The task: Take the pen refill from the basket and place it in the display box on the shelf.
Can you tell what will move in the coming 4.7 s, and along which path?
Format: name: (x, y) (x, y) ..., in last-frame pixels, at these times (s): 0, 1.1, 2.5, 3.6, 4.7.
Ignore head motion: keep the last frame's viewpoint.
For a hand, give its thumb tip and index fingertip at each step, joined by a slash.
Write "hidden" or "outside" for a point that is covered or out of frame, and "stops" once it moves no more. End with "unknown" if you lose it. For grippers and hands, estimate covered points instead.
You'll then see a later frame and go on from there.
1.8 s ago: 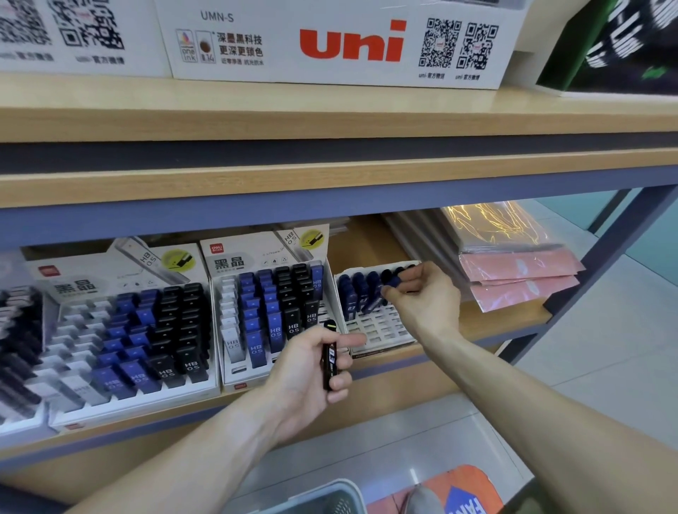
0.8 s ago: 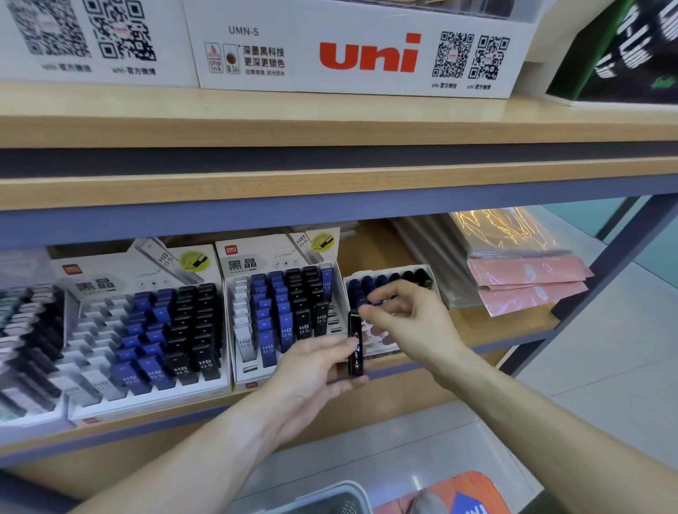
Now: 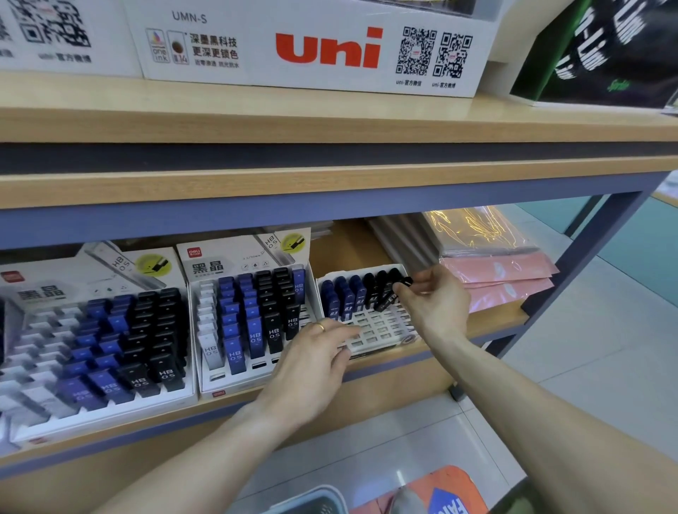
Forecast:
black refill tube: (394, 294) (376, 300) hidden hidden hidden
left hand: (346, 345)/(361, 324) (333, 371)/(359, 333) outside outside (266, 429)/(279, 440)
right hand: (399, 283)/(415, 281) (380, 305)/(378, 288) outside outside (273, 443)/(278, 412)

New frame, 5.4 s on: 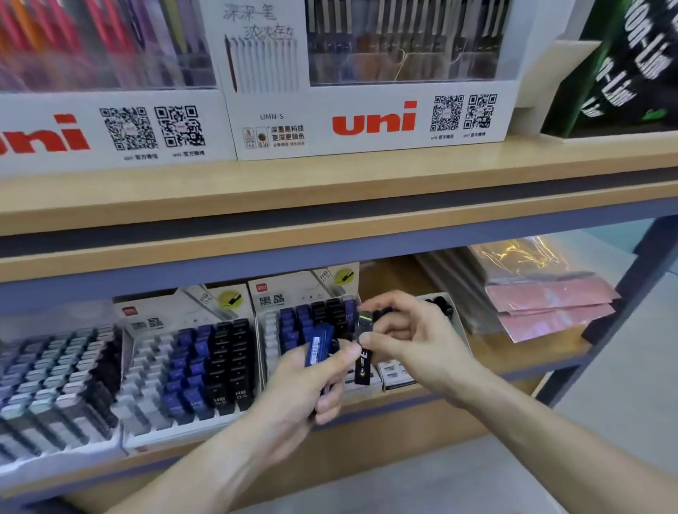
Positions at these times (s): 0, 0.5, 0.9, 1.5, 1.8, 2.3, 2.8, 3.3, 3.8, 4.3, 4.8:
bunch of blue and black refill tubes: (319, 352) (340, 355) (342, 358) (371, 366) (393, 370) (402, 372) (394, 379) (390, 383) stops
black refill tube: (363, 348) (370, 330) (383, 331) (436, 315) (442, 314) (440, 317) (437, 322) (429, 321) (424, 317) (430, 321) (429, 322)
black refill tube: hidden hidden hidden hidden hidden (414, 375) (411, 380) (406, 386) stops
left hand: (359, 349)/(353, 358) (380, 359)/(365, 369) (383, 355)/(376, 380) (397, 343)/(402, 360) (411, 361)/(422, 357) (419, 365)/(425, 362) (414, 373)/(423, 367) (408, 377)/(414, 372) (411, 381)/(410, 374) stops
right hand: (363, 336)/(364, 311) (372, 323)/(364, 302) (386, 324)/(386, 302) (444, 305)/(441, 292) (449, 314)/(440, 306) (451, 320)/(443, 311) (457, 330)/(437, 306) (425, 327)/(430, 311) (424, 308)/(431, 302) (442, 317)/(427, 310) (435, 322)/(426, 315)

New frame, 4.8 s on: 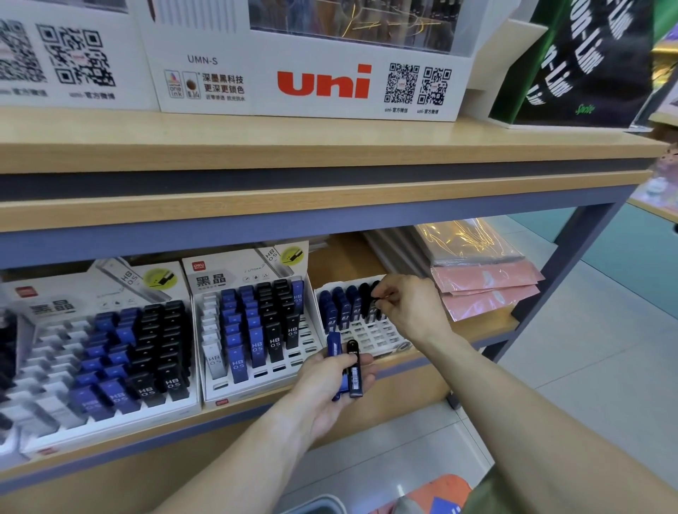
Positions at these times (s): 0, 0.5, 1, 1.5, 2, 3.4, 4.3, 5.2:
bunch of blue and black refill tubes: (339, 366) (332, 363) (326, 353) (334, 349) (341, 348) (335, 354) (335, 354) (333, 347)
black refill tube: (354, 369) (352, 363) (353, 344) (402, 301) (399, 302) hidden hidden hidden
black refill tube: hidden hidden hidden hidden (356, 335) (375, 312) (376, 312) hidden
blue refill tube: hidden hidden hidden hidden hidden hidden (347, 349) (353, 333)
left hand: (356, 361)/(355, 353) (351, 358)/(356, 355) (346, 336)/(354, 330) (350, 331)/(360, 339) (361, 338)/(365, 342) (356, 344)/(364, 337) (348, 352)/(353, 348) (351, 345)/(358, 343)
right hand: (383, 302)/(374, 296) (372, 305)/(369, 295) (350, 356)/(346, 316) (411, 295)/(407, 279) (414, 302)/(400, 291) (392, 298)/(385, 288) (388, 309)/(376, 301) (363, 317)/(361, 308)

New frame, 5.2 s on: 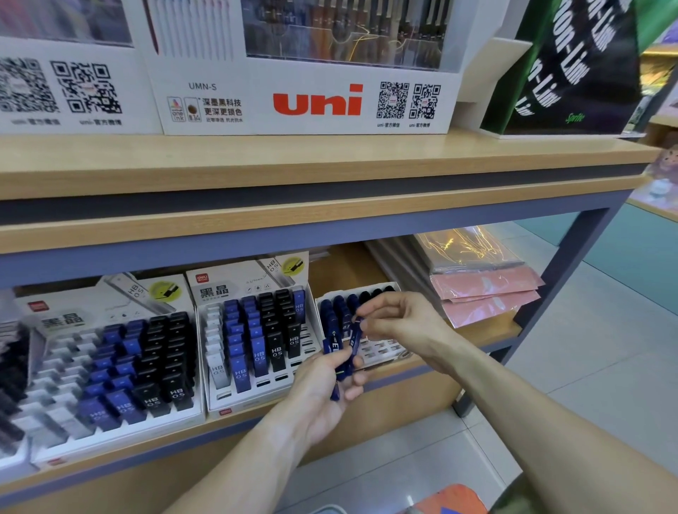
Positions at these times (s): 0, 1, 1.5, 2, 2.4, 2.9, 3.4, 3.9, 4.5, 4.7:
bunch of blue and black refill tubes: (334, 355) (328, 372) (326, 374) (328, 358) (315, 355) hidden hidden hidden hidden hidden
blue refill tube: (353, 341) (362, 318) (361, 317) (357, 316) hidden hidden hidden hidden hidden hidden
blue refill tube: hidden hidden hidden (335, 343) (346, 333) (349, 346) (362, 326) (340, 327) (334, 330) (334, 331)
blue refill tube: hidden hidden hidden hidden hidden (302, 354) (310, 356) (321, 377) (326, 376) (328, 375)
left hand: (352, 353)/(358, 351) (342, 362)/(353, 356) (336, 361)/(351, 356) (343, 357)/(339, 357) (342, 343)/(349, 353) (343, 348)/(338, 343) (309, 339)/(344, 342) (313, 352)/(330, 358) (321, 360)/(322, 354) (322, 361)/(321, 354)
right hand: (362, 325)/(361, 316) (360, 307)/(363, 302) (362, 305)/(363, 300) (359, 305)/(356, 300) (359, 332)/(356, 324) (352, 356)/(356, 341) (361, 320)/(352, 300) (346, 322)/(337, 315) (340, 324)/(333, 316) (340, 329)/(336, 322)

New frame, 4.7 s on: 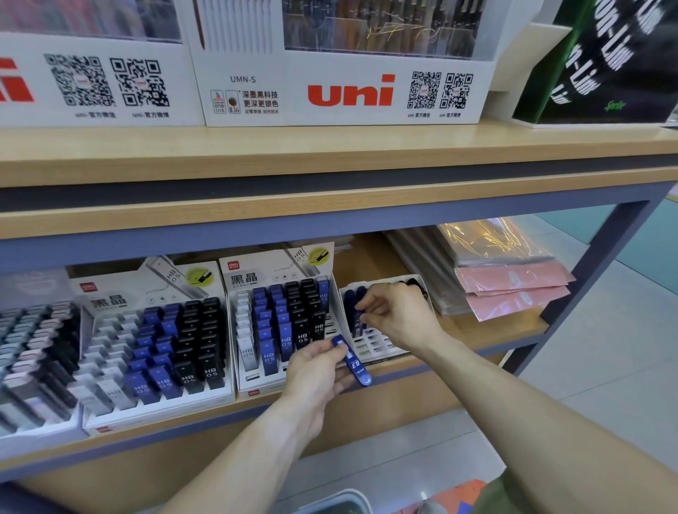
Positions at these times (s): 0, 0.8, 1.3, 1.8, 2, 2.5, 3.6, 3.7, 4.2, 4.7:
blue refill tube: (353, 361) (376, 326) (376, 315) (373, 318) (375, 315) hidden hidden hidden hidden hidden
left hand: (346, 348)/(346, 341) (366, 344)/(357, 335) (363, 371)/(362, 339) (367, 377)/(364, 339) (365, 375)/(363, 342) outside outside outside outside outside
right hand: (364, 318)/(360, 312) (397, 315)/(401, 302) (392, 309)/(379, 302) (379, 310)/(372, 300) (383, 319)/(380, 297) outside outside outside outside outside

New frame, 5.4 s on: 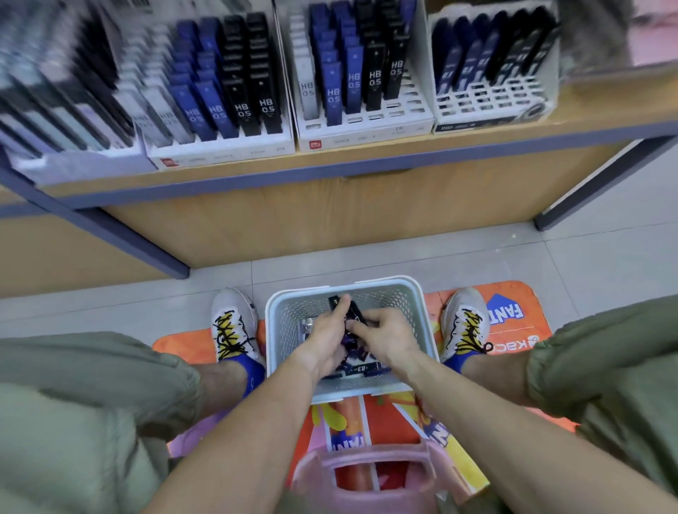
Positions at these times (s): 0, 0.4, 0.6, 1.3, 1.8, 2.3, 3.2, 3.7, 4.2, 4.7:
bunch of dark refill tubes: (341, 320) (341, 230) (337, 116) (377, 54) (395, 59) (406, 67) (460, 88) (455, 86) (449, 104) (427, 83)
black refill tube: (358, 317) (364, 199) (411, 73) outside outside outside (547, 41) (539, 32) hidden hidden
black refill tube: hidden hidden hidden hidden hidden hidden (467, 55) (464, 56) (472, 50) (497, 29)
left hand: (351, 296)/(364, 313) (353, 186)/(360, 208) (379, 42)/(377, 82) (433, 19)/(421, 33) (456, 18)/(442, 39) (466, 40)/(444, 49) outside/(494, 56) outside/(479, 58) outside/(487, 66) (484, 25)/(470, 52)
right hand: (349, 321)/(349, 332) (376, 206)/(358, 215) (398, 90)/(391, 55) outside outside outside (553, 29)/(575, 16) (544, 20)/(550, 10) (487, 27)/(488, 9) outside

